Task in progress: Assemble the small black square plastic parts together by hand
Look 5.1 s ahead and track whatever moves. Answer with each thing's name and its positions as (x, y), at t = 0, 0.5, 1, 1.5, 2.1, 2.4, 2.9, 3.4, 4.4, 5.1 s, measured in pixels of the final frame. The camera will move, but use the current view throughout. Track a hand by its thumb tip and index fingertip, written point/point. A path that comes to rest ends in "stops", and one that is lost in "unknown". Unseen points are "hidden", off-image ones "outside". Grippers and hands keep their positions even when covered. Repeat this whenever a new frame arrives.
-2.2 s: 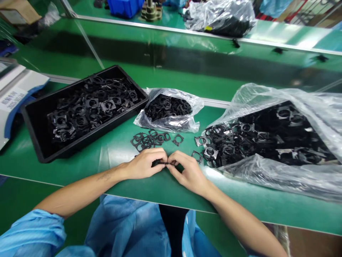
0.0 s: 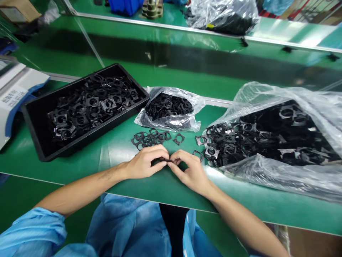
black square plastic assembly: (166, 161) (167, 160) (167, 161) (165, 164) (166, 163) (167, 160) (164, 162) (166, 158) (165, 162) (169, 153)
left hand: (166, 161)/(168, 162) (166, 161)/(168, 162) (166, 161)/(168, 162) (165, 162)/(165, 165) (166, 162)/(166, 164) (167, 162)/(170, 161) (169, 166)/(169, 162) (169, 162)/(170, 158) (168, 164)/(168, 163) (165, 151)/(163, 154)
right hand: (169, 161)/(171, 164) (169, 161)/(171, 164) (169, 161)/(171, 164) (168, 165)/(168, 168) (168, 164)/(168, 167) (169, 161)/(171, 164) (165, 162)/(170, 163) (167, 159)/(173, 160) (164, 162)/(170, 165) (171, 154)/(176, 156)

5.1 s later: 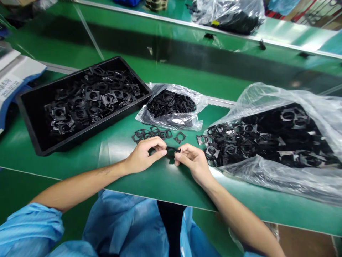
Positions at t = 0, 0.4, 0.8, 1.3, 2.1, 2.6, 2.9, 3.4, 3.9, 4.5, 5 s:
left hand: (167, 149)/(164, 152) (168, 148)/(163, 151) (169, 147)/(166, 146) (168, 149)/(167, 141) (168, 149)/(167, 143) (169, 148)/(166, 144) (170, 147)/(166, 146) (169, 149)/(166, 148) (168, 151)/(165, 151) (164, 153)/(171, 150) (168, 150)/(168, 144)
right hand: (174, 153)/(178, 155) (176, 150)/(176, 156) (177, 149)/(174, 151) (175, 151)/(175, 146) (176, 152)/(176, 144) (175, 152)/(176, 146) (174, 153)/(175, 147) (173, 153)/(173, 149) (172, 154)/(171, 150) (174, 150)/(174, 148) (175, 150)/(176, 153)

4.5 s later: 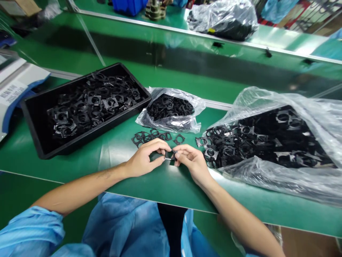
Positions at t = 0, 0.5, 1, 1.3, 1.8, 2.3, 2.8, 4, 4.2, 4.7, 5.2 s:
left hand: (163, 155)/(170, 152) (167, 152)/(167, 147) (167, 149)/(166, 147) (167, 149)/(167, 147) (168, 150)/(167, 148) (168, 151)/(168, 149) (167, 152)/(168, 149) (167, 153)/(168, 151) (167, 154)/(168, 151) (168, 163)/(168, 164) (166, 155)/(171, 153)

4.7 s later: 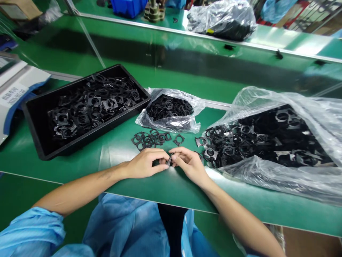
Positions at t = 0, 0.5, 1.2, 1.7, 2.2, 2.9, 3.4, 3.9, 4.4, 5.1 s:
left hand: (168, 163)/(168, 164) (166, 155)/(170, 153) (166, 156)/(170, 153) (168, 161)/(170, 160) (167, 163)/(169, 163) (168, 163)/(169, 164) (166, 153)/(169, 153) (167, 153)/(167, 152) (165, 151)/(164, 153) (166, 151)/(164, 153)
right hand: (170, 154)/(169, 152) (173, 153)/(174, 151) (173, 154)/(173, 151) (171, 155)/(172, 153) (170, 156)/(169, 155) (170, 155)/(169, 154) (171, 154)/(174, 157) stops

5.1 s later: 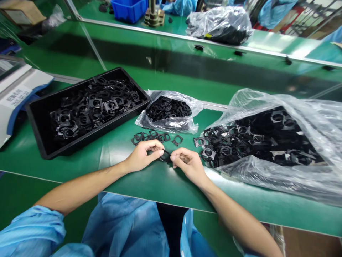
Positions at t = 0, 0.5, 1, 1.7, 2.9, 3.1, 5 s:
left hand: (165, 151)/(163, 153) (164, 150)/(162, 153) (167, 152)/(163, 154) (166, 151)/(164, 149) (165, 152)/(164, 144) (163, 150)/(163, 149) (115, 171)/(114, 166)
right hand: (168, 155)/(172, 159) (168, 158)/(169, 162) (169, 156)/(172, 162) (172, 152)/(172, 153) (172, 153)/(177, 149) (171, 153)/(173, 154) (172, 167)/(172, 158)

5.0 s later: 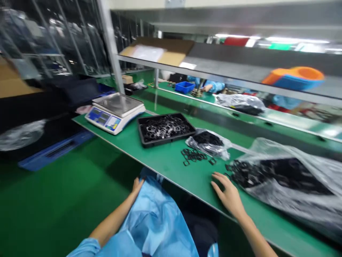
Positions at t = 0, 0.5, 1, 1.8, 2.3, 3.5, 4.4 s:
black square plastic frame: (226, 176) (226, 176) (224, 190) (220, 185) (208, 170) (220, 161) (234, 129)
left hand: (153, 178)/(152, 175) (154, 194)/(154, 188) (185, 195)/(190, 191) (202, 176)/(204, 174) (199, 179)/(198, 176) (202, 165)/(205, 163) (231, 132)/(226, 128)
right hand: (212, 180)/(210, 177) (227, 195)/(222, 188) (224, 190)/(221, 190) (219, 189)/(218, 189) (208, 169)/(208, 171) (224, 158)/(215, 161) (244, 127)/(230, 130)

